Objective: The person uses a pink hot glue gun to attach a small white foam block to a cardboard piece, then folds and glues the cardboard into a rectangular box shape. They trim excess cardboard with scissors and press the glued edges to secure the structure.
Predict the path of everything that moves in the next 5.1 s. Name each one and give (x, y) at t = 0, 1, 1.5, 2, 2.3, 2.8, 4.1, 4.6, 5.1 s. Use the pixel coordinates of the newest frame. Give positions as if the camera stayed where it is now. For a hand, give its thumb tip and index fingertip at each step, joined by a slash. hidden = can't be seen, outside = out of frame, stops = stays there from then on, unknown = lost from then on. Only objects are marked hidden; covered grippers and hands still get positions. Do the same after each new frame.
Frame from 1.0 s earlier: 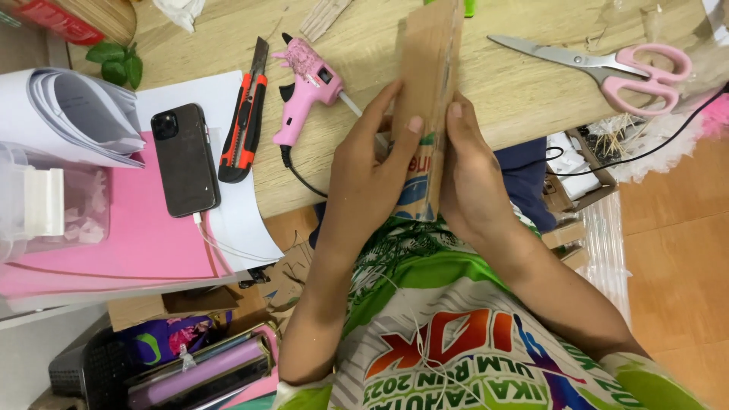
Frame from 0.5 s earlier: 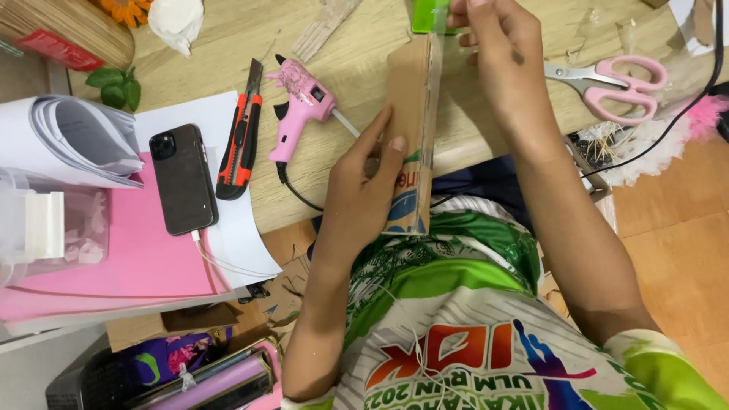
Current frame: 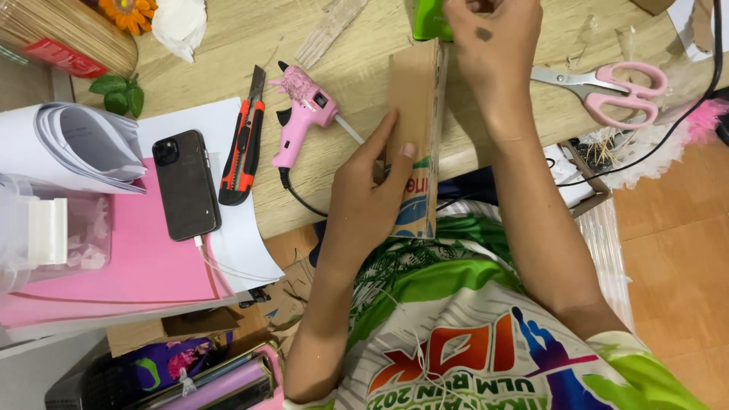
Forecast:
folded brown cardboard box piece: (415, 137) (429, 158) (434, 162) (432, 153) (383, 98) (429, 114) (346, 72) (440, 76) (422, 116)
strip of clear tape: hidden hidden hidden hidden (404, 253) (553, 213) hidden (500, 207) (518, 194)
left hand: (409, 146)/(393, 108) (408, 189)/(397, 125) (410, 204)/(400, 139) (402, 188)/(387, 127) (387, 130)/(358, 84) (429, 148)/(392, 83) (340, 51)/(289, 15) (471, 105)/(399, 31) (507, 253)/(476, 144)
right hand: outside/(479, 10) outside/(474, 17) outside/(473, 13) outside (677, 68)/(698, 4) (686, 105)/(644, 82) (647, 224)/(632, 217) (567, 162)/(534, 140) (665, 122)/(624, 81)

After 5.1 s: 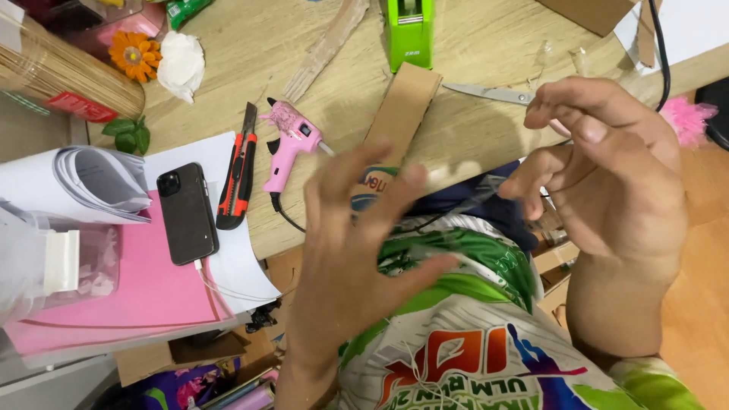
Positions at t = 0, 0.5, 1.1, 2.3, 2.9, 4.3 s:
strip of clear tape: (467, 205) (459, 222) (455, 197) (465, 207) (477, 192) (413, 161)
left hand: (465, 259)/(418, 164) (374, 267)/(401, 253) (399, 239)/(399, 199) (404, 276)/(365, 190) (451, 231)/(456, 223) (370, 243)/(371, 232)
right hand: (578, 136)/(541, 104) (596, 121)/(551, 87) (628, 108)/(579, 76) (644, 129)/(597, 86) (637, 94)/(589, 39) (486, 60)/(496, 53)

